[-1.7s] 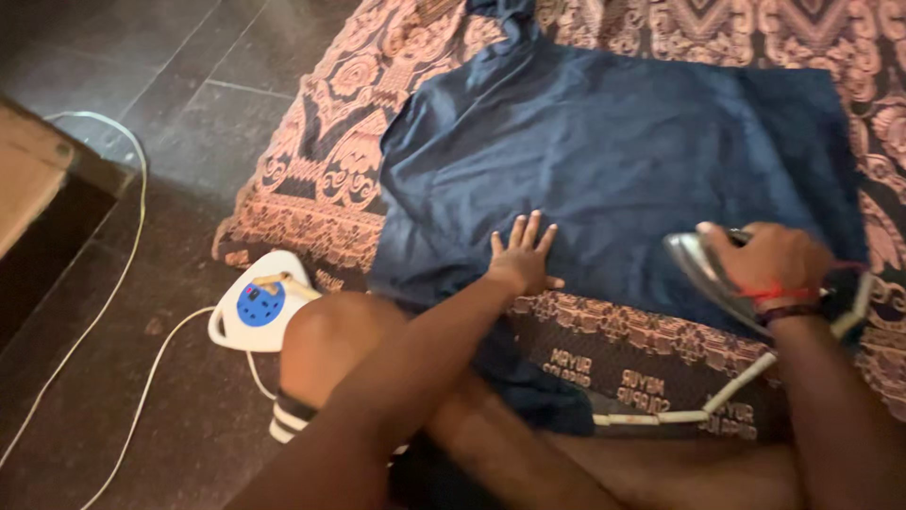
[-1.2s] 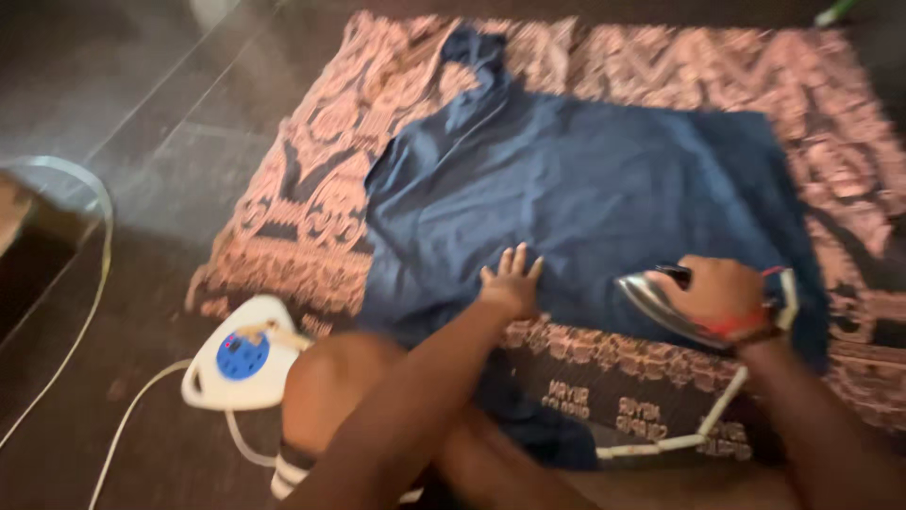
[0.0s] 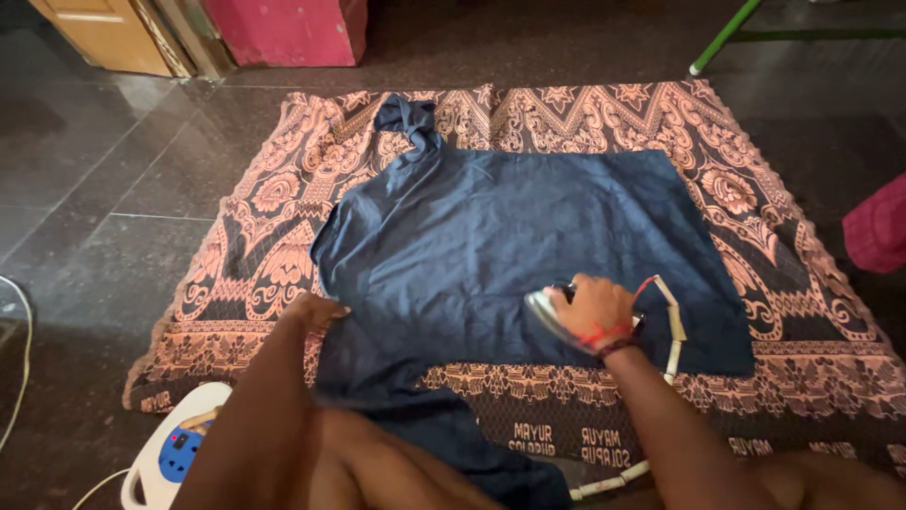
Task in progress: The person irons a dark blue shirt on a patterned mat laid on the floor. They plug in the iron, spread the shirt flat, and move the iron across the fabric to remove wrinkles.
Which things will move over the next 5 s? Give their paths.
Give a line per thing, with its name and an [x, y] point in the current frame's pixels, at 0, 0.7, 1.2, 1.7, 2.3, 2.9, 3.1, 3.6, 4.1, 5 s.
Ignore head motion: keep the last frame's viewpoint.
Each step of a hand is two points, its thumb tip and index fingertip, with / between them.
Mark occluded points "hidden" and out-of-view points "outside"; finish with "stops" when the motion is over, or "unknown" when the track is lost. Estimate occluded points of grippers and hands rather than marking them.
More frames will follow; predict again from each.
steel electric iron with black handle: [578, 320] [589, 306] [705, 315] [671, 328] [597, 321] [537, 295] [532, 292] [532, 332] [640, 322] [654, 340]
left hand: [350, 310]/[335, 319] [343, 327]/[318, 326] [358, 303]/[340, 286] [532, 427]/[528, 355] [539, 425]/[530, 370] [544, 439]/[537, 387] [544, 436]/[538, 391] [539, 445]/[531, 420] [535, 427]/[533, 400] [534, 432]/[544, 384]
right hand: [547, 291]/[577, 294] [563, 278]/[593, 280] [685, 276]/[720, 286] [640, 314]/[659, 307] [566, 305]/[591, 302] [509, 272]/[536, 271] [502, 271]/[529, 268] [500, 319]/[530, 314] [612, 296]/[642, 297] [619, 325]/[638, 316]

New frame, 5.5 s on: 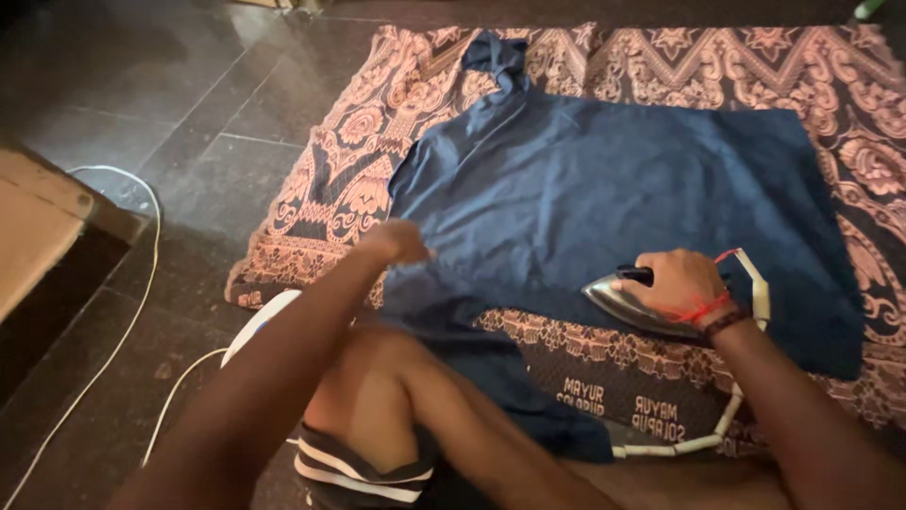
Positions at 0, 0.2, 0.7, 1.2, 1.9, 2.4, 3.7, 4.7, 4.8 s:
steel electric iron with black handle: [646, 302] [623, 293] [539, 272] [478, 259] [580, 231] [571, 238] [450, 229] [428, 227] [431, 227]
left hand: [431, 254]/[407, 248] [397, 255]/[384, 268] [409, 259]/[385, 276] [405, 259]/[396, 266] [401, 283]/[386, 286] [426, 239]/[425, 202] [396, 240]/[380, 256] [399, 249]/[385, 267] [402, 257]/[388, 270]
right hand: [615, 284]/[640, 278] [592, 277]/[617, 271] [502, 256]/[535, 254] [441, 245]/[475, 241] [564, 186]/[591, 198] [543, 217]/[566, 216] [417, 211]/[445, 205] [397, 215]/[424, 210] [400, 216]/[430, 210]

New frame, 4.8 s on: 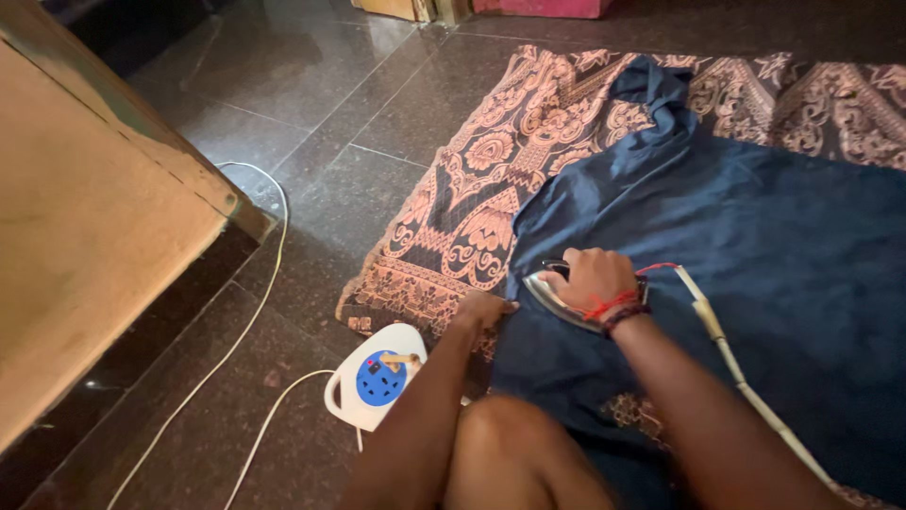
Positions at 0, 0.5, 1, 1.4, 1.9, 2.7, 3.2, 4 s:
steel electric iron with black handle: [573, 295] [671, 294] [902, 363] outside outside outside outside outside
left hand: [518, 309]/[499, 319] [513, 308]/[490, 317] [520, 303]/[500, 317] [525, 318]/[509, 315] [667, 364]/[654, 319] [727, 499]/[729, 419] [720, 495]/[704, 433] [709, 487]/[707, 426]
right hand: [540, 276]/[573, 273] [650, 247]/[682, 261] [899, 302]/outside outside outside outside outside outside

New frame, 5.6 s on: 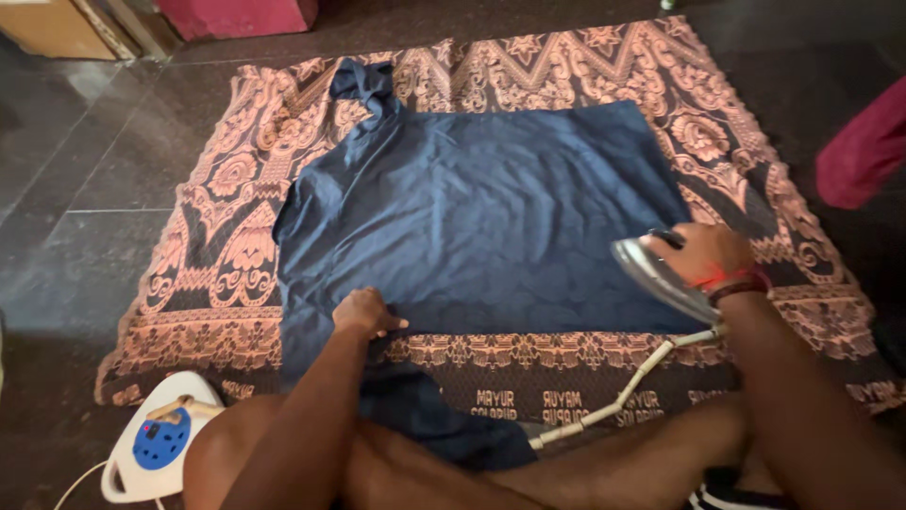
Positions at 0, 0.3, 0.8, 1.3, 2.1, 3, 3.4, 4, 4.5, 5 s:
steel electric iron with black handle: [668, 273] [772, 291] [785, 281] stops
dark blue shirt: [478, 224] [478, 224] [478, 224] [488, 214] [485, 228] [486, 238] [486, 258] [480, 225] [480, 216] [478, 205]
left hand: [405, 324]/[381, 322] [405, 325]/[381, 330] [405, 295]/[382, 301] [309, 315]/[289, 335] [312, 335]/[287, 349] [292, 369]/[259, 378] [271, 364]/[252, 376] [278, 229]/[278, 246] [324, 255]/[319, 265] [363, 285]/[352, 309]
right hand: [645, 243]/[670, 240] [764, 238]/[804, 253] [699, 251]/[709, 255] unknown

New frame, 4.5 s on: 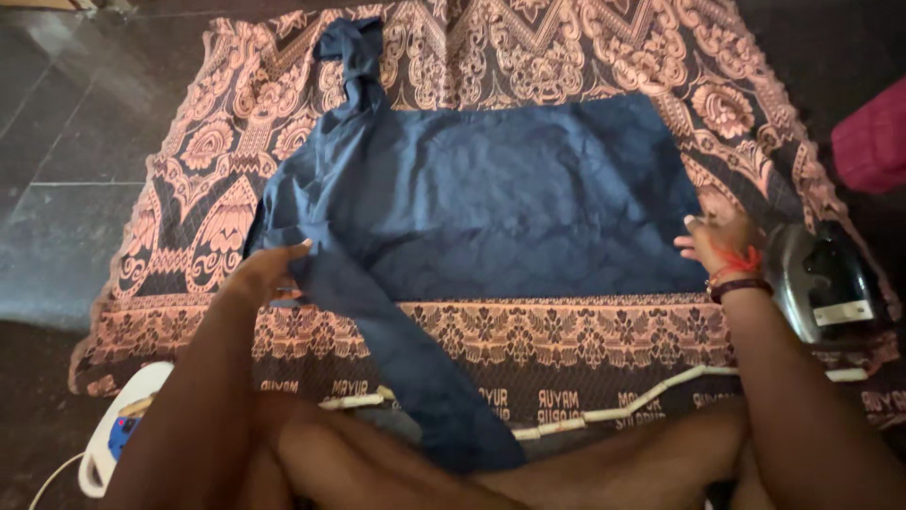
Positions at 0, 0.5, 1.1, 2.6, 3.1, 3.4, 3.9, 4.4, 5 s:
steel electric iron with black handle: [821, 286] [821, 286] [821, 286] [821, 286] [821, 286] [821, 286] [821, 286] [813, 282] [804, 272]
dark blue shirt: [478, 205] [477, 193] [473, 223] [480, 218] [481, 214] [484, 216] [480, 220] [489, 225] [489, 225]
left hand: [306, 250]/[302, 260] [349, 285]/[339, 308] [341, 254]/[341, 257] [310, 272]/[266, 260] [276, 276]/[256, 285] [262, 277]/[245, 281] [241, 288]/[232, 290] [245, 281]/[226, 275] [369, 284]/[365, 239]
right hand: [688, 219]/[695, 203] [493, 378]/[492, 351] [436, 277]/[436, 297] [694, 272]/[682, 277] [673, 289]/[648, 308] [683, 276]/[661, 296] [680, 289]/[684, 301] [783, 271]/[787, 282] [822, 250]/[842, 246]

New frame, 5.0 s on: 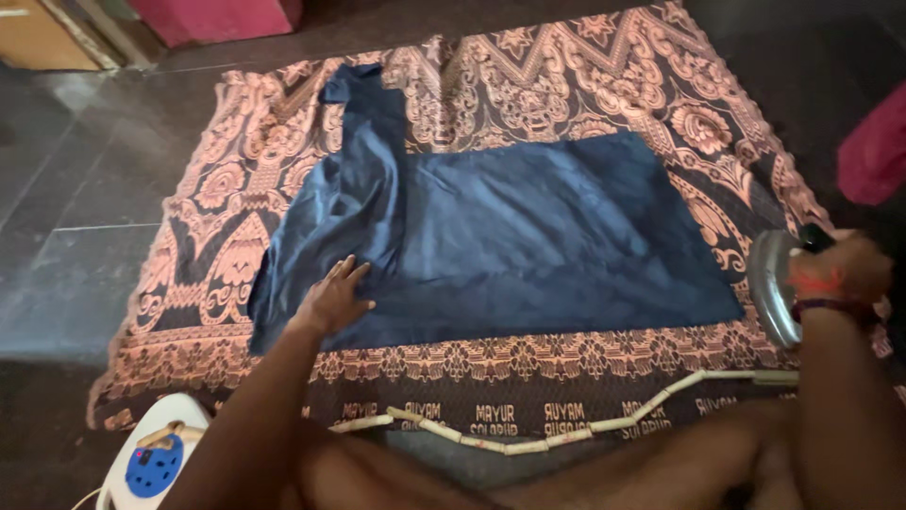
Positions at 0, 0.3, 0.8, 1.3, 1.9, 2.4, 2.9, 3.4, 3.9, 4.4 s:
steel electric iron with black handle: [793, 283] [785, 285] [601, 259] [535, 295] [594, 278] [754, 281] [764, 274] [764, 274] [741, 276] [770, 276]
left hand: [372, 307]/[367, 264] [376, 305]/[366, 260] [375, 305]/[366, 260] [375, 305]/[365, 260] [375, 302]/[369, 261] [436, 290]/[431, 274] [436, 282]/[434, 265] [434, 276]/[427, 264] [492, 327]/[493, 283] [495, 369]/[497, 305]
right hand: [808, 261]/[827, 256] [802, 253]/[819, 244] [604, 244]/[603, 220] [532, 277]/[523, 258] [581, 249]/[579, 238] [751, 243]/[769, 234] [656, 268]/[650, 251] [663, 259]/[667, 248] [762, 245]/[777, 234] [776, 238]/[796, 230]

